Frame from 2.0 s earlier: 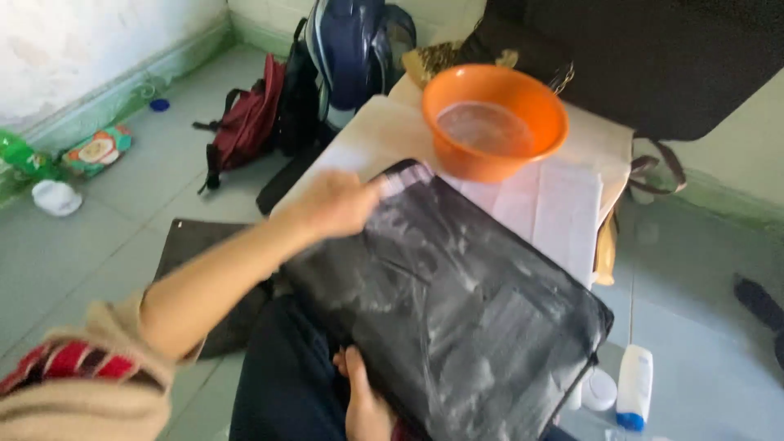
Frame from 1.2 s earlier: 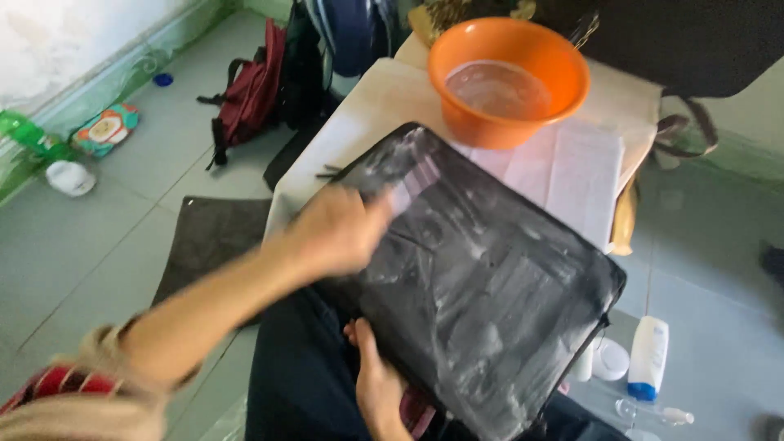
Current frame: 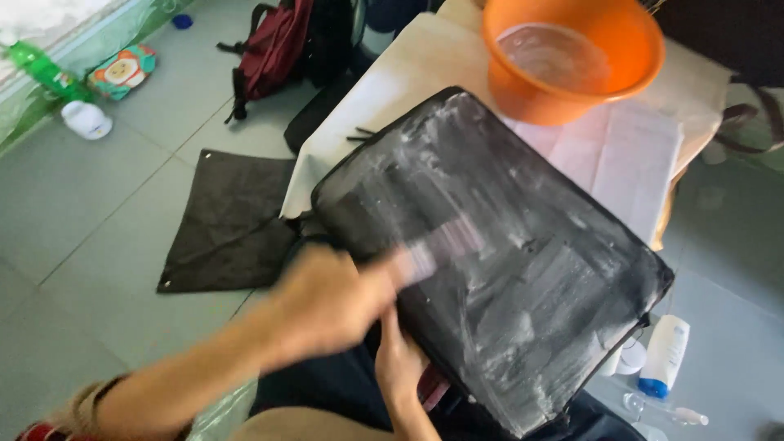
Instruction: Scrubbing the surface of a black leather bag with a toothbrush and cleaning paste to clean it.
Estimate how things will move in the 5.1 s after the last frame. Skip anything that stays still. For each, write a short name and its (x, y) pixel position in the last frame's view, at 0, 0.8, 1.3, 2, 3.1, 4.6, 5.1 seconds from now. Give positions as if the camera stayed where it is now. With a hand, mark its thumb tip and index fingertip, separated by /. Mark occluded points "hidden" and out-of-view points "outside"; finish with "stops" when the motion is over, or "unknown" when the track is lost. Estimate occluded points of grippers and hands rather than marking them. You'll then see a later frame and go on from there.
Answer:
black leather bag: (490, 254) (505, 259) (494, 251) (491, 243) (495, 250) (520, 248) (508, 234)
pink and white toothbrush: (416, 261) (313, 259) (311, 282) (371, 327) (403, 292) (287, 267) (415, 370)
left hand: (385, 295)/(406, 260) (286, 295)/(289, 262) (287, 311)/(283, 299) (337, 356)/(337, 335) (363, 295)/(340, 293) (275, 302)/(280, 292) (380, 383)/(375, 385)
right hand: (388, 308)/(390, 302) (388, 328)/(387, 299) (380, 346)/(376, 295) (384, 357)/(367, 298) (390, 354)/(387, 293) (469, 397)/(464, 369) (563, 423)/(542, 373)

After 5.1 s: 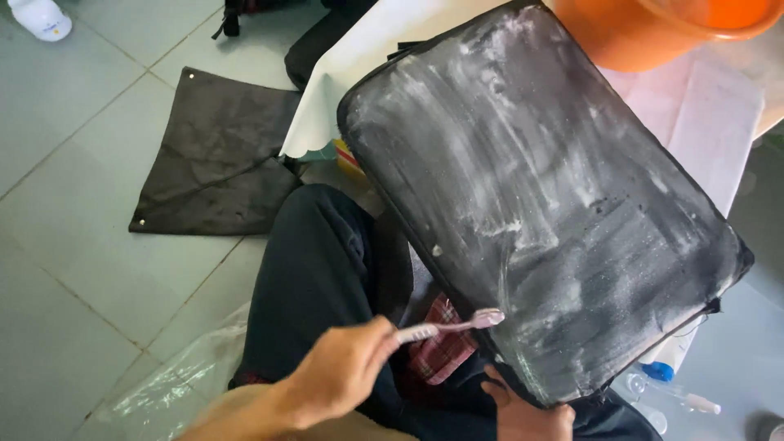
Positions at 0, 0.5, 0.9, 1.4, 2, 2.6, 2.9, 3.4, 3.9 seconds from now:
black leather bag: (543, 202) (541, 191) (539, 184) (534, 194) (529, 196) (529, 195) (525, 200) (524, 193) (529, 187)
pink and white toothbrush: (429, 331) (362, 238) (373, 247) (451, 379) (412, 310) (396, 263) (404, 280) (312, 172) (341, 154)
left hand: (390, 340)/(384, 341) (349, 276)/(345, 281) (350, 281)/(334, 289) (408, 380)/(393, 394) (384, 327)/(365, 337) (369, 289)/(349, 295) (377, 307)/(358, 310) (295, 213)/(275, 228) (327, 184)/(306, 194)
right hand: (563, 401)/(549, 350) (546, 395)/(530, 344) (540, 399)/(526, 351) (537, 405)/(531, 357) (530, 407)/(530, 353) (529, 407)/(526, 362) (526, 409)/(519, 362) (523, 401)/(519, 356) (518, 407)/(519, 356)

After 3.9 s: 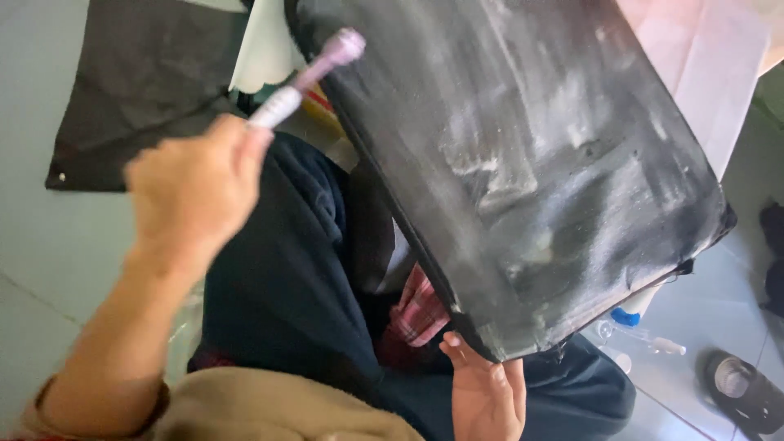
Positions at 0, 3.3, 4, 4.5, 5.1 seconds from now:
black leather bag: (505, 137) (580, 151) stops
pink and white toothbrush: (285, 102) hidden hidden hidden (657, 349)

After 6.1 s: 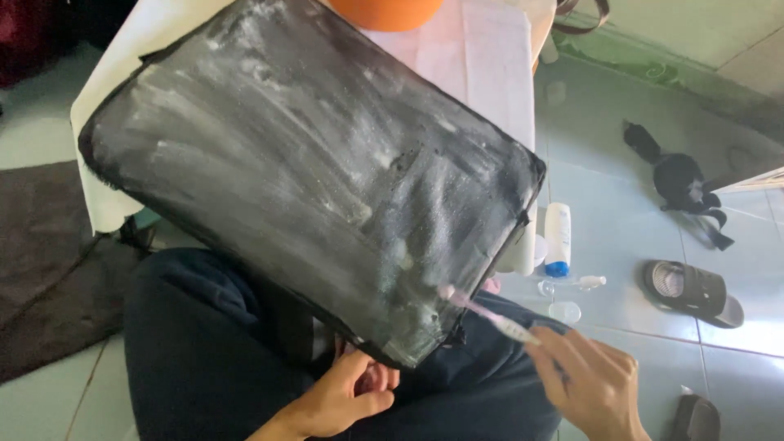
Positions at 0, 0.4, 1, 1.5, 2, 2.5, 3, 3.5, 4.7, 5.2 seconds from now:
black leather bag: (318, 172) (314, 177) (308, 184) (314, 181) (304, 182) (300, 190) (294, 188) (290, 189) (284, 177) (285, 177)
pink and white toothbrush: (505, 325) (474, 367) (538, 323) (525, 318) (531, 303) (539, 265) (522, 262) (508, 265) (510, 258) (511, 240)
left hand: (389, 399)/(392, 380) (388, 356)/(415, 358) (389, 360)/(392, 366) (398, 357)/(395, 367) (390, 352)/(388, 360) (391, 356)/(391, 365) (387, 352)/(385, 369) (380, 347)/(378, 370) stops
right hand: (535, 346)/(538, 336) (512, 388)/(512, 374) (568, 343)/(568, 329) (556, 343)/(554, 326) (544, 321)/(547, 311) (558, 295)/(562, 283) (544, 290)/(547, 277) (533, 284)/(531, 282) (526, 275)/(530, 294) (533, 262)/(530, 255)

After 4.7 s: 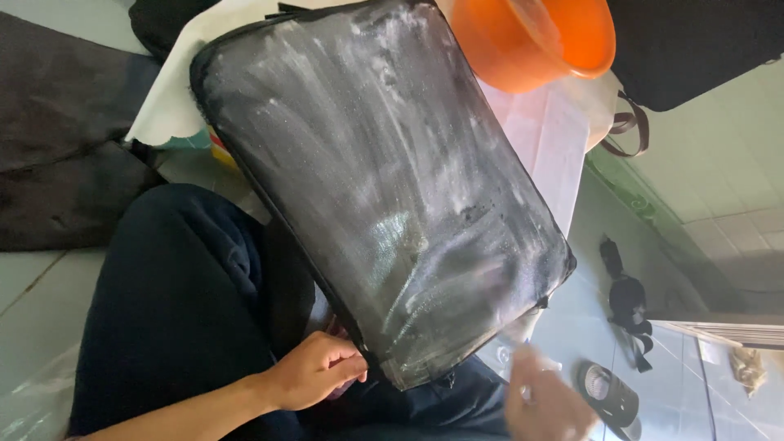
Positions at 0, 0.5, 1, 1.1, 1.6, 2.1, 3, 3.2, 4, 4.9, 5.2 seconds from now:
black leather bag: (383, 184) (385, 185) (384, 191) (387, 191) (383, 192) (384, 200) (383, 197) (384, 199) (386, 206) (380, 195) (377, 192)
pink and white toothbrush: (519, 333) (526, 318) (525, 323) (517, 333) (536, 309) (522, 290) (531, 274) (475, 285) (520, 277) (541, 308) (564, 306)
left hand: (369, 367)/(351, 388) (370, 367)/(354, 389) (369, 373)/(354, 393) (367, 371)/(353, 392) (362, 368)/(355, 388) (362, 370)/(354, 389) (364, 373)/(358, 392) (361, 374)/(357, 391) (368, 389)/(368, 401) (369, 378)/(361, 391) (366, 378)/(349, 394)
right hand: (530, 354)/(526, 373) (539, 345)/(539, 339) (537, 343)/(532, 344) (521, 348)/(521, 360) (550, 333)/(547, 328) (542, 334)/(539, 325) (538, 311)/(546, 298) (496, 329)/(499, 306) (530, 317)/(537, 306) (555, 345)/(562, 337) (571, 341)/(573, 332)

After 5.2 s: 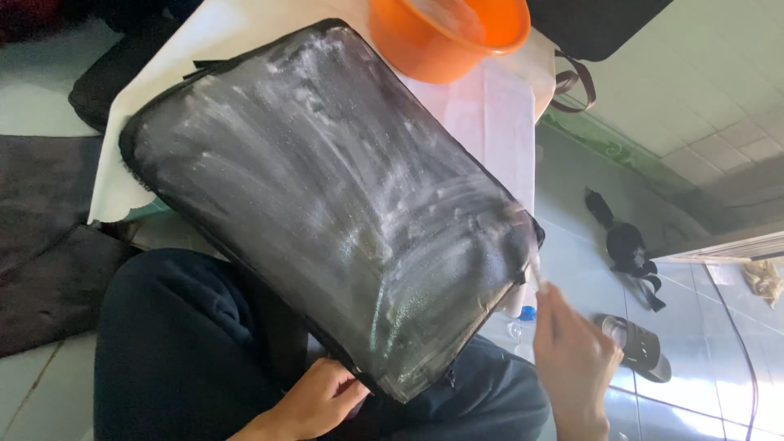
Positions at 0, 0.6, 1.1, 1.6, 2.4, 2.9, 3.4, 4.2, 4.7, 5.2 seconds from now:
black leather bag: (336, 205) (330, 202) (326, 203) (325, 203) (324, 205) (324, 206) (324, 206) (324, 211) (318, 202) (317, 204)
pink and white toothbrush: (535, 267) (552, 282) (528, 316) (533, 315) (541, 293) (559, 310) (549, 315) (535, 323) (525, 308) (526, 311)
left hand: (369, 385)/(356, 405) (370, 387)/(351, 400) (367, 385)/(371, 367) (368, 388)/(369, 381) (370, 390)/(370, 368) (369, 391)/(369, 363) (368, 392)/(370, 358) (368, 403)/(372, 356) (363, 412)/(372, 356) (362, 414)/(372, 359)
right hand: (549, 300)/(550, 290) (560, 313)/(561, 301) (545, 344)/(548, 329) (549, 340)/(550, 333) (551, 323)/(555, 314) (574, 341)/(583, 329) (567, 344)/(573, 331) (540, 348)/(551, 339) (534, 343)/(540, 329) (538, 345)/(550, 336)

